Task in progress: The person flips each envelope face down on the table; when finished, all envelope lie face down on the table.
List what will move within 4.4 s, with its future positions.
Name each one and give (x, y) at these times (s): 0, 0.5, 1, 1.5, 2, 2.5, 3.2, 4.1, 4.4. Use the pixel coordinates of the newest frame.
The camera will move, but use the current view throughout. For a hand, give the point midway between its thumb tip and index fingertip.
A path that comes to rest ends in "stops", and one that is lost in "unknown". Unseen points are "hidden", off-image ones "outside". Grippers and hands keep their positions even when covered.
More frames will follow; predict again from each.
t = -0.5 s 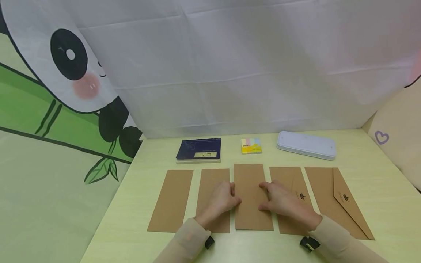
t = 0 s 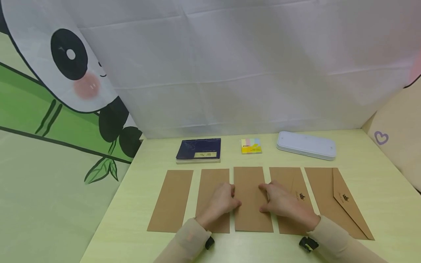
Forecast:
left hand: (230, 200) (230, 201) (241, 202) (264, 205) (269, 206) (267, 209) (263, 205) (267, 207) (272, 203)
right hand: (253, 198) (254, 198) (271, 194) (286, 195) (290, 196) (295, 194) (296, 192) (301, 188) (301, 187)

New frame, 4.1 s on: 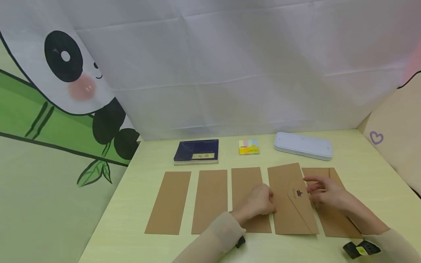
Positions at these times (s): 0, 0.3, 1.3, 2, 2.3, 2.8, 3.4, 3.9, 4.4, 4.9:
brown paper envelope: (291, 199) (292, 198) (285, 196) (283, 195) (284, 194) (284, 193) (286, 194) (289, 195) (290, 197) (290, 198)
left hand: (265, 208) (270, 203) (276, 194) (277, 190) (280, 186) (280, 182) (279, 182) (274, 181) (271, 185) (268, 191)
right hand: (299, 188) (299, 186) (289, 187) (283, 189) (283, 189) (279, 188) (280, 188) (284, 190) (287, 192) (288, 194)

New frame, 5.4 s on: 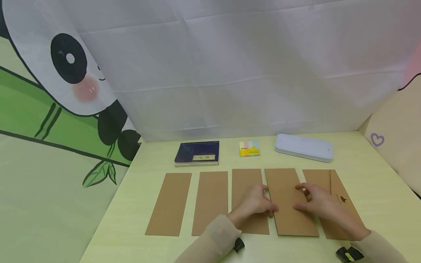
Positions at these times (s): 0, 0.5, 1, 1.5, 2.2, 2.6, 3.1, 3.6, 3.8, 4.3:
left hand: (266, 197) (267, 197) (267, 197) (271, 198) (304, 204) (306, 207) (307, 209) (302, 207) stops
right hand: (287, 195) (287, 197) (287, 197) (302, 189) (330, 192) (335, 196) stops

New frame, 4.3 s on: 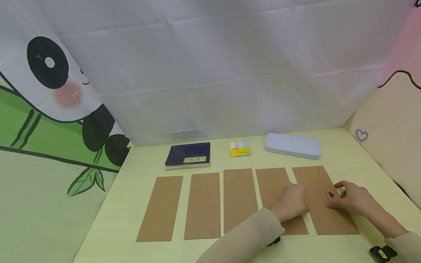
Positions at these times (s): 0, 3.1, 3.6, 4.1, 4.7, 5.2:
left hand: (294, 204) (318, 188) (312, 188) (308, 178) (306, 191) (301, 202)
right hand: (324, 194) (317, 190) (314, 188) (317, 190) (319, 192) (319, 194)

